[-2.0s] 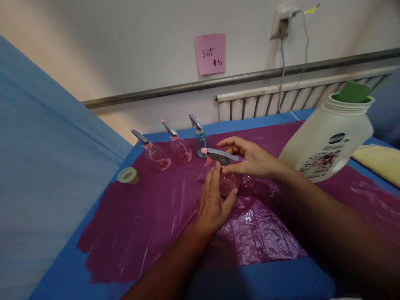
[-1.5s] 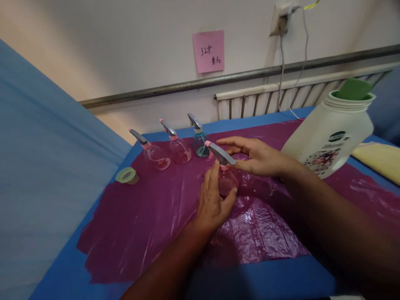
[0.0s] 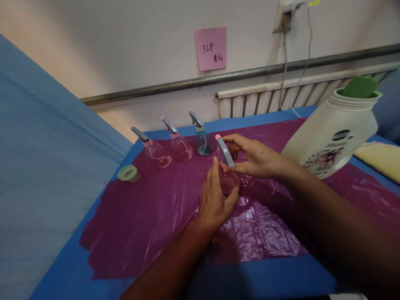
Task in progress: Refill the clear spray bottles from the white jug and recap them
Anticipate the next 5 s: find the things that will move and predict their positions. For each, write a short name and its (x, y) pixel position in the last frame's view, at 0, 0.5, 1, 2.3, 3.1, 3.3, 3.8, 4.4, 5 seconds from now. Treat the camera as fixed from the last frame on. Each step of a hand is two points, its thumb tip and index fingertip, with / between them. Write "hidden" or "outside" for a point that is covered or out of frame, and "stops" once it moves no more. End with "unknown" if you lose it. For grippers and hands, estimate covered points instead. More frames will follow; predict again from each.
clear pink spray bottle: (229, 174) (228, 165) (246, 137) (243, 136) stops
teal bottle: (204, 143) (204, 143) (204, 143) (211, 152) (233, 184) (232, 186) (233, 187) (232, 187) (228, 184)
gray and green spray head: (196, 120) (196, 120) (196, 120) (214, 123) (235, 160) (236, 161) (233, 161) (233, 163) (227, 160)
left hand: (235, 188)/(215, 158) (234, 187)/(211, 160) (233, 187)/(234, 178) (228, 185)/(222, 170) (240, 193)/(230, 167) (239, 193)/(229, 167) (240, 192)/(230, 168) (241, 193)/(225, 167) (235, 188)/(220, 163)
right hand: (224, 174)/(215, 146) (228, 160)/(224, 130) (250, 125)/(251, 115) (210, 139)/(210, 121) (233, 177)/(237, 156) (233, 178)/(237, 158) (236, 180)/(240, 153) (235, 181)/(239, 155) (233, 181)/(239, 154)

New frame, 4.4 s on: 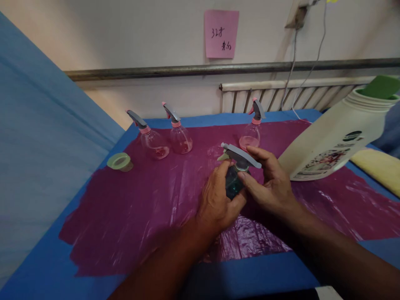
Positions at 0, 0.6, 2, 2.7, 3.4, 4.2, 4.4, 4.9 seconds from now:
left hand: (244, 188)/(230, 161) (238, 183)/(225, 156) (239, 183)/(223, 151) (239, 183)/(224, 151) (238, 183)/(234, 162) (237, 184)/(231, 161) (239, 184)/(232, 160) (238, 185)/(223, 158)
right hand: (240, 175)/(247, 149) (237, 175)/(247, 148) (233, 171)/(239, 159) (236, 170)/(238, 160) (238, 169)/(244, 147) stops

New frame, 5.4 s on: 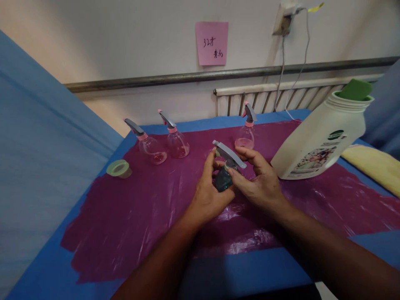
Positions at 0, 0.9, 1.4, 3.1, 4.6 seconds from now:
teal bottle: (223, 179) (223, 179) (224, 180) (233, 181) (231, 181)
gray and green spray head: (229, 155) (229, 155) (229, 156) (104, 241) (137, 222)
left hand: (235, 184)/(215, 150) (236, 185)/(215, 150) (237, 185)/(215, 149) (241, 188)/(232, 166) (237, 195)/(224, 165)
right hand: (230, 172)/(235, 150) (231, 172)/(236, 146) (233, 173)/(235, 146) (137, 227)/(129, 230) (252, 195)/(247, 186)

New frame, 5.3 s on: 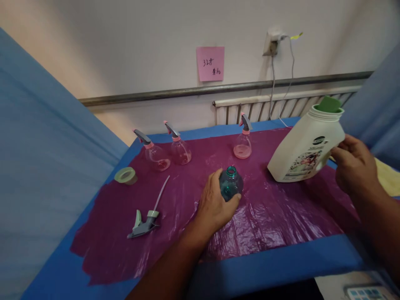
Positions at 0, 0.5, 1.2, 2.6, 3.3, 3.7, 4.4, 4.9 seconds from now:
white jug with green spout: (309, 145) (309, 145) (303, 155) (306, 148) (302, 145) (302, 144) stops
right hand: (327, 150)/(329, 138) (316, 149)/(315, 149) (323, 143)/(324, 141) (325, 131)/(328, 123) (313, 125)/(322, 121) (316, 123)/(323, 119) (317, 119)/(322, 115) (318, 118)/(322, 114)

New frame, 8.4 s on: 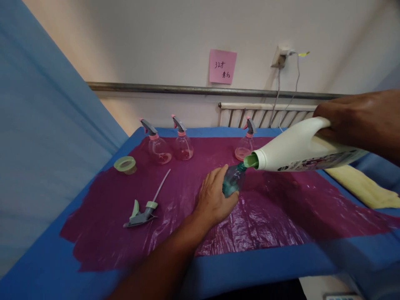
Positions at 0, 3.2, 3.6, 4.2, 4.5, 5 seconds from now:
gray and green spray head: (142, 216) (142, 216) (135, 222) (199, 127) (278, 99) (233, 148)

